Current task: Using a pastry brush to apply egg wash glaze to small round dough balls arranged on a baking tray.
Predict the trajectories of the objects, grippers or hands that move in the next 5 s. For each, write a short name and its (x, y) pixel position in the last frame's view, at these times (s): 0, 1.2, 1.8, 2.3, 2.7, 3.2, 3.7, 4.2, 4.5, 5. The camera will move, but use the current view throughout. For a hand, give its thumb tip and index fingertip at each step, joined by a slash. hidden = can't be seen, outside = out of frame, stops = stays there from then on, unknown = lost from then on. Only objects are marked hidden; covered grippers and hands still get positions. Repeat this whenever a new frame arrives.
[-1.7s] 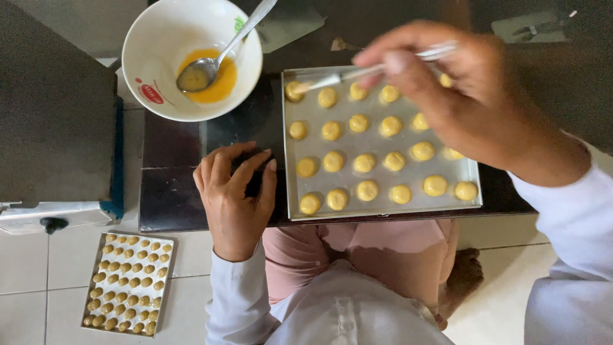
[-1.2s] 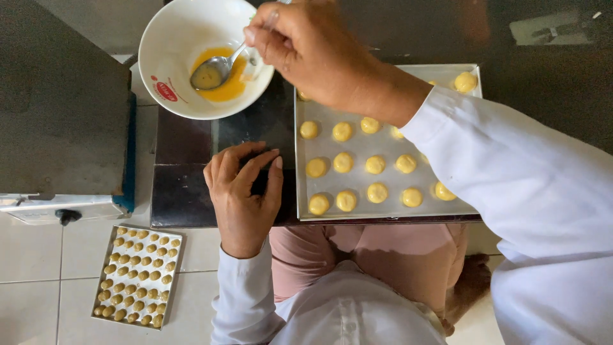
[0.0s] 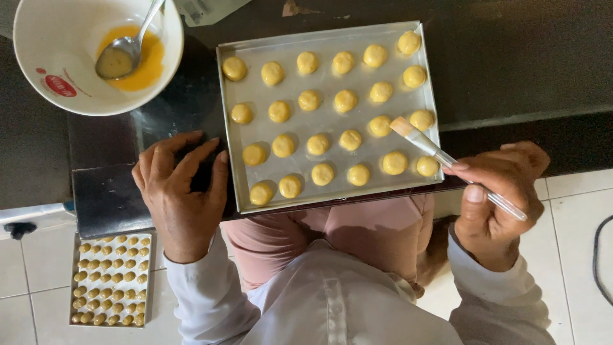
pastry brush with clear handle: (458, 168) (487, 137) (131, 34) (172, 9) (368, 35) (482, 214) (441, 206) (467, 219) (462, 214) (375, 29)
right hand: (469, 184)/(460, 172) (495, 119)/(480, 128) (110, 47)/(105, 42) outside/(166, 0) (393, 10)/(369, 26) (495, 223)/(477, 217) (446, 220)/(434, 205) (480, 227)/(464, 214) (466, 217)/(454, 210) (381, 28)/(362, 24)

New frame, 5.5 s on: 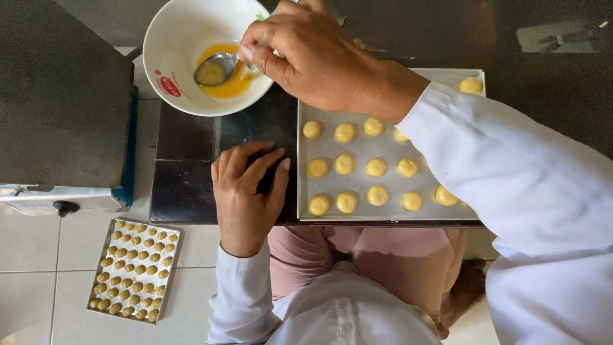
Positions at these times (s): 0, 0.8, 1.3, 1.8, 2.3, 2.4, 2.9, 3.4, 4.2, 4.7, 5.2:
pastry brush with clear handle: (257, 53) (565, 67) (533, 98) (533, 124) (530, 119) (541, 124) (544, 145) (526, 143) (534, 157) (538, 142) (534, 153)
left hand: (284, 165)/(282, 153) (283, 168)/(279, 157) (292, 167)/(288, 158) (295, 167)/(290, 158) (296, 167)/(291, 157) (297, 165)/(291, 157) (291, 161)/(290, 154) (293, 162)/(290, 153) stops
right hand: (246, 52)/(247, 57) (604, 54)/(566, 59) (546, 96)/(524, 96) (545, 119)/(526, 125) (542, 120)/(523, 125) (557, 121)/(533, 123) (566, 148)/(538, 148) (538, 141)/(518, 146) (548, 159)/(519, 161) (550, 136)/(525, 145) (553, 146)/(535, 154)

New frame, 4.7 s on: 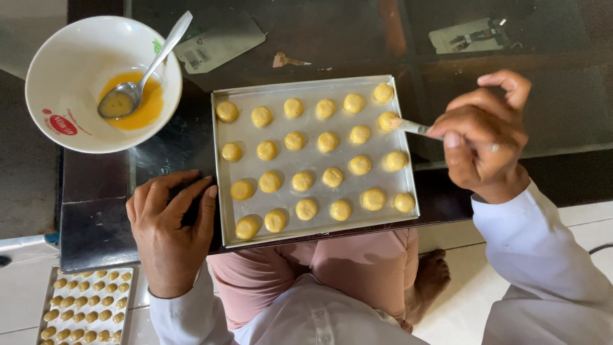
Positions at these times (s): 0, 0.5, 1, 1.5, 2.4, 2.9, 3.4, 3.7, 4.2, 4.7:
pastry brush with clear handle: (443, 135) (445, 145) (438, 84) (154, 102) (468, 150) (473, 195) (464, 192) (454, 199) (448, 214) (441, 198)
right hand: (450, 129)/(436, 139) (459, 137)/(447, 146) (447, 69)/(436, 76) (147, 110)/(145, 107) (481, 152)/(476, 143) (488, 199)/(471, 200) (478, 199)/(467, 197) (466, 200)/(456, 197) (463, 222)/(452, 216) (453, 205)/(444, 201)

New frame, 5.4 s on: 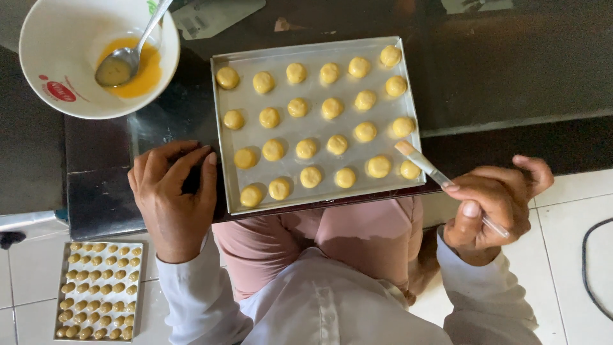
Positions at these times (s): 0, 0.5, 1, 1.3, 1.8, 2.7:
pastry brush with clear handle: (451, 189) (427, 211) (440, 218) (437, 221) (469, 221) (446, 201)
right hand: (471, 198)/(454, 189) (441, 227)/(429, 218) (457, 232)/(444, 221) (453, 236)/(440, 229) (477, 247)/(468, 224) (455, 207)/(445, 199)

